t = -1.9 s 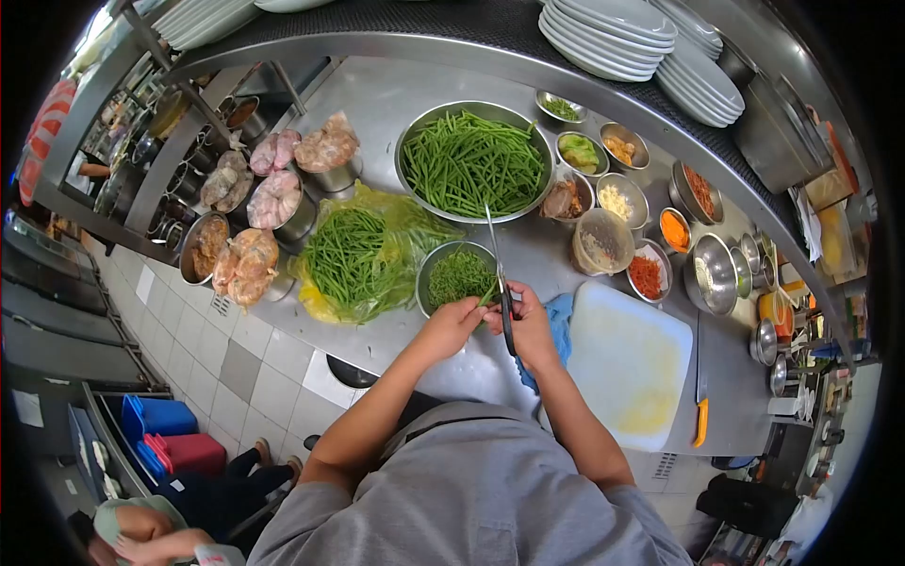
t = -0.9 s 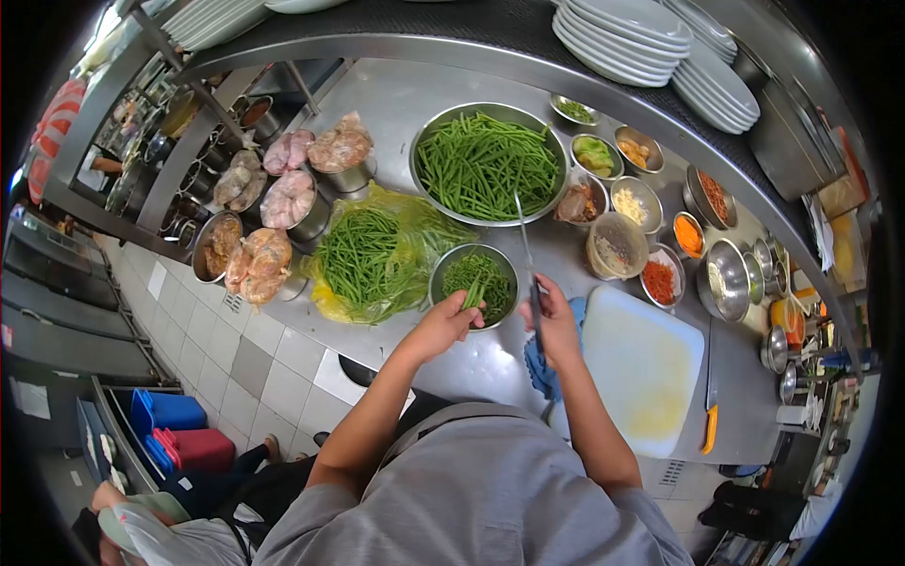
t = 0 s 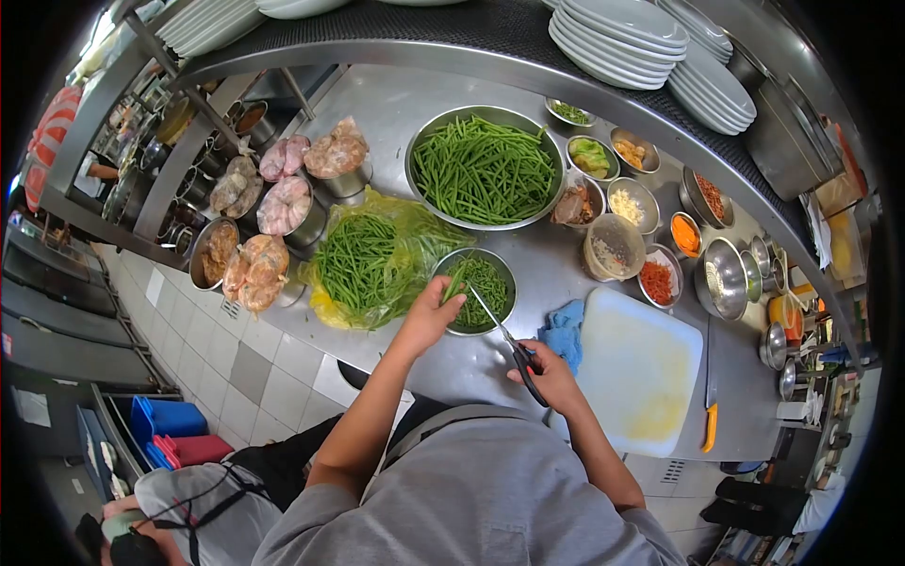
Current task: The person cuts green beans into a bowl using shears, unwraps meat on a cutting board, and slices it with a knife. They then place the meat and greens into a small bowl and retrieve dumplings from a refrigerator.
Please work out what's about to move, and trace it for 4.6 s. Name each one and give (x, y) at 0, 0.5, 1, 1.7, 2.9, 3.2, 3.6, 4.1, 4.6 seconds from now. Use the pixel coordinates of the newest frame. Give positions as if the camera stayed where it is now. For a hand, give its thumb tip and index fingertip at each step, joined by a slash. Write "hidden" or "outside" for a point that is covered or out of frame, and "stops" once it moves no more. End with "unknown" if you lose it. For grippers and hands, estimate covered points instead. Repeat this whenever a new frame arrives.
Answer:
small bunch of green beans: (455, 286) (461, 291) (467, 291) (464, 296) (469, 305) (470, 305) (435, 282) (447, 285) (449, 284)
left hand: (464, 295)/(463, 287) (467, 298)/(469, 292) (473, 301)/(477, 299) (468, 295)/(475, 304) (474, 311)/(477, 309) (470, 318)/(478, 299) (434, 266)/(436, 261) (446, 272)/(446, 269) (437, 270)/(437, 266)

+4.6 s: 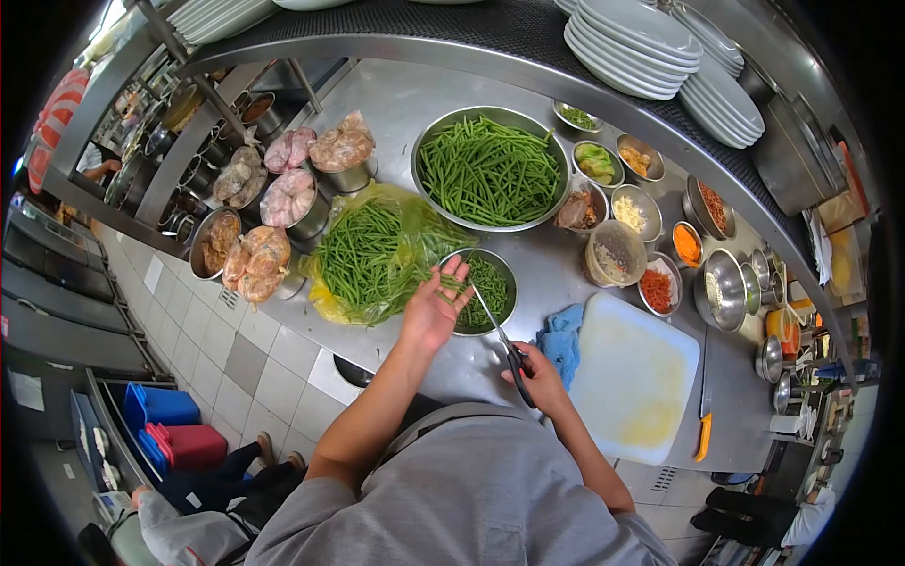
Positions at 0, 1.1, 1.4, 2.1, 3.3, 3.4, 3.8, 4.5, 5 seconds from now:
black-handled kitchen shears: (503, 341) (497, 345) (501, 348) (489, 342) (535, 350) (529, 353) (507, 323) (478, 331) (479, 329)
small bunch of green beans: hidden hidden hidden hidden hidden hidden hidden (329, 241) (313, 203)
left hand: (439, 269)/(440, 264) (437, 264)/(438, 257) (437, 267)/(441, 259) (438, 267)/(442, 260) (441, 318)/(447, 315) (412, 330)/(416, 328) (330, 256)/(318, 255) (335, 239)/(335, 228) (318, 198)/(326, 198)
right hand: (501, 372)/(509, 344) (491, 378)/(499, 345) (493, 378)/(500, 351) (490, 375)/(498, 345) (529, 385)/(536, 358) (524, 382)/(531, 354) (500, 356)/(508, 326) (465, 361)/(479, 334) (472, 359)/(480, 331)

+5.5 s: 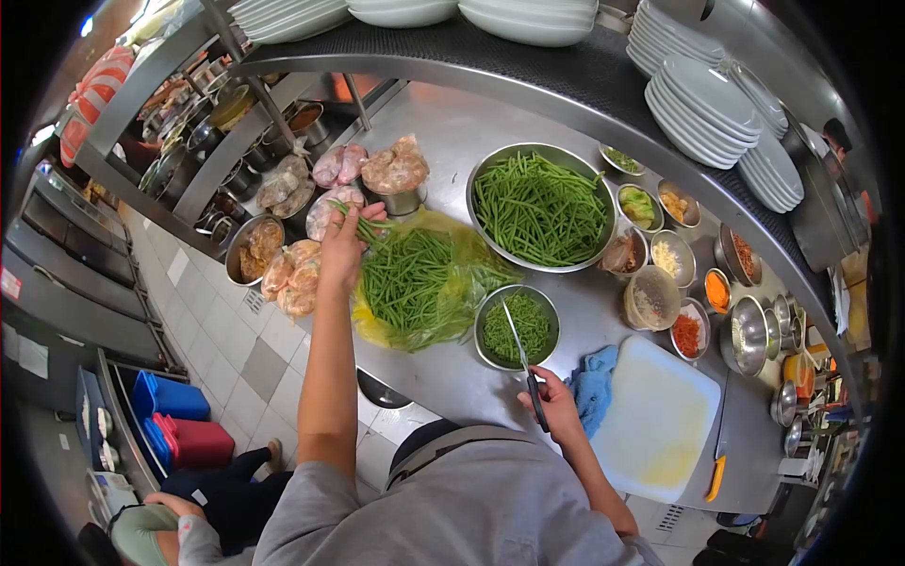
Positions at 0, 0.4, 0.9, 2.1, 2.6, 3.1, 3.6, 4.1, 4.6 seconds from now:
black-handled kitchen shears: (526, 366) (526, 373) (526, 375) (529, 373) (525, 372) (522, 379) (546, 377) (540, 384) (540, 371)
small bunch of green beans: (358, 222) (376, 232) (419, 278) (492, 311) (489, 330) (492, 329) (491, 324) (499, 301) (497, 305)
left hand: (354, 204)/(364, 202) (373, 214)/(381, 212) (404, 241)/(416, 250) (496, 319)/(500, 314) (492, 336)/(499, 328) (497, 331)/(503, 322) (499, 325)/(509, 314) (499, 284)/(496, 277) (497, 299)/(494, 293)
right hand: (517, 396)/(527, 369) (522, 402)/(534, 373) (523, 404)/(536, 377) (521, 398)/(533, 375) (519, 399)/(533, 376) (519, 406)/(531, 382) (532, 398)/(545, 378) (531, 413)/(544, 386) (529, 392)/(542, 373)

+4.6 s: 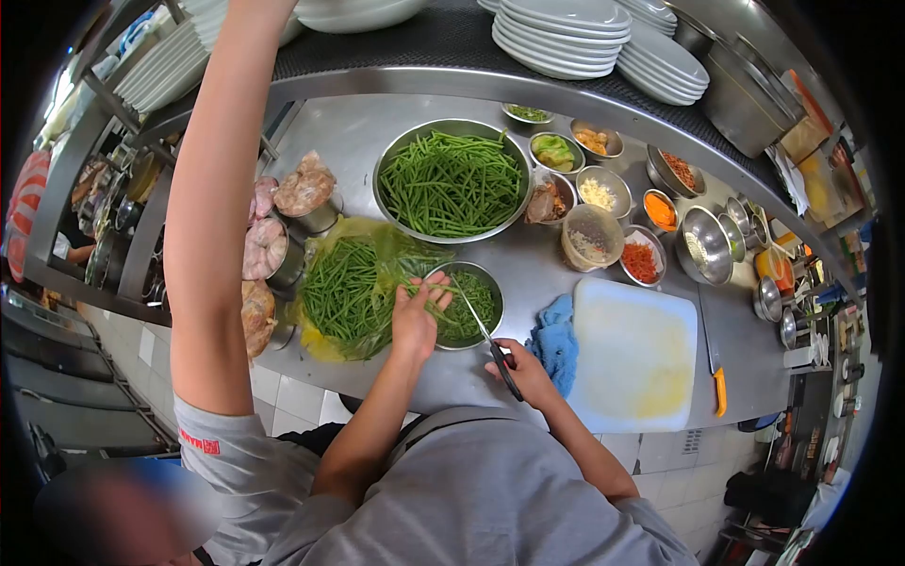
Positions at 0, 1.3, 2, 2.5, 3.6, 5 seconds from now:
black-handled kitchen shears: (491, 341) (496, 352) (482, 354) (493, 353) (498, 357) (547, 428)
small bunch of green beans: (426, 289) (423, 296) (419, 290) (430, 279) (417, 247) hidden
left hand: (424, 283)/(420, 278) (410, 280)/(408, 277) (408, 274)/(406, 272) (438, 274)/(433, 270) (428, 245)/(429, 238) (446, 191)/(451, 163)
right hand: (485, 365)/(495, 342) (493, 378)/(502, 352) (488, 386)/(494, 358) (500, 384)/(511, 349) (514, 383)/(519, 358) (528, 456)/(547, 438)

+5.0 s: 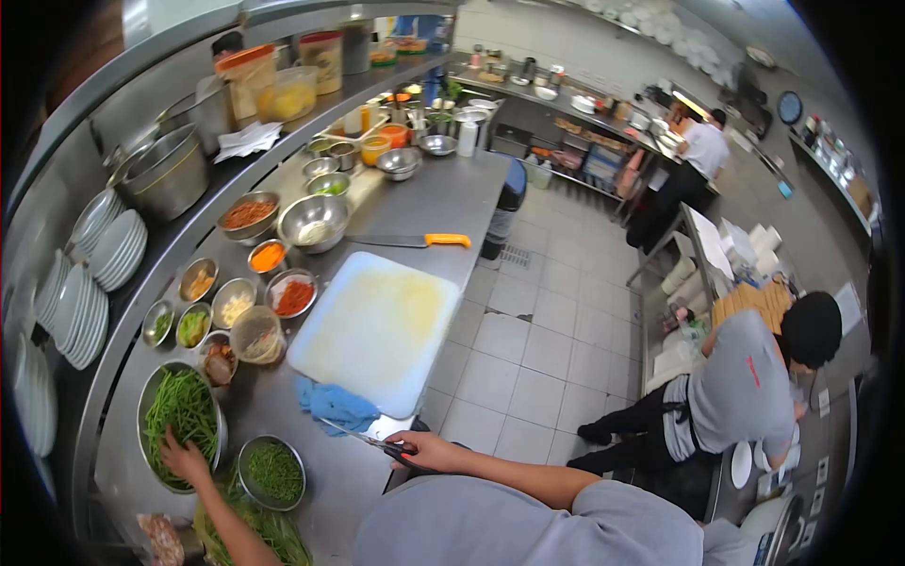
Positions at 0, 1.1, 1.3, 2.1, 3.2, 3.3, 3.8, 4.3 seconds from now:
black-handled kitchen shears: (373, 441) (431, 415) (439, 421) (479, 365) (564, 188) (561, 181) (559, 173) (569, 171)
left hand: (184, 439)/(164, 423) (182, 407)/(170, 403) (182, 407)/(172, 404) stops
right hand: (393, 464)/(387, 442) (430, 432)/(422, 428) (437, 453)/(429, 440) (467, 394)/(470, 388) (550, 187)/(557, 193) (548, 178)/(558, 190) (547, 169)/(553, 181) (555, 164)/(562, 177)

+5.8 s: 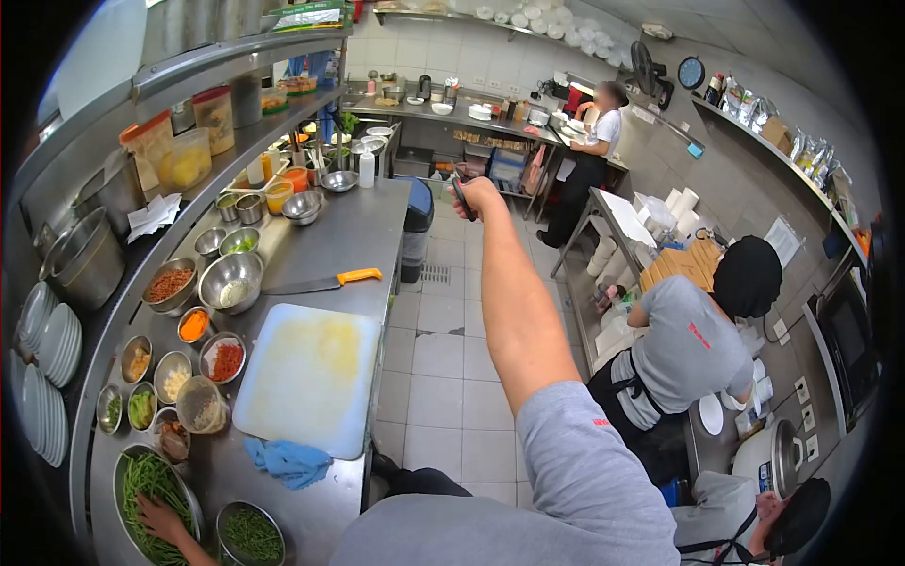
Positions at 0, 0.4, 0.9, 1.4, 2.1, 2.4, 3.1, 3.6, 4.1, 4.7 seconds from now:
black-handled kitchen shears: (460, 191) (458, 196) (322, 420) (282, 491) (291, 491) (277, 519) (279, 541) (284, 546) (274, 529) (278, 518)
small bunch of green beans: hidden hidden hidden hidden outside outside outside outside (230, 565) (241, 557)
right hand: (446, 184)/(453, 195) (447, 178)/(452, 184) (328, 446)/(318, 419) (302, 507)/(285, 494) (309, 507)/(293, 491) (300, 532)/(281, 518) (306, 551)/(284, 539) (311, 555)/(288, 544) (302, 541)/(277, 522) (294, 525)/(283, 515)

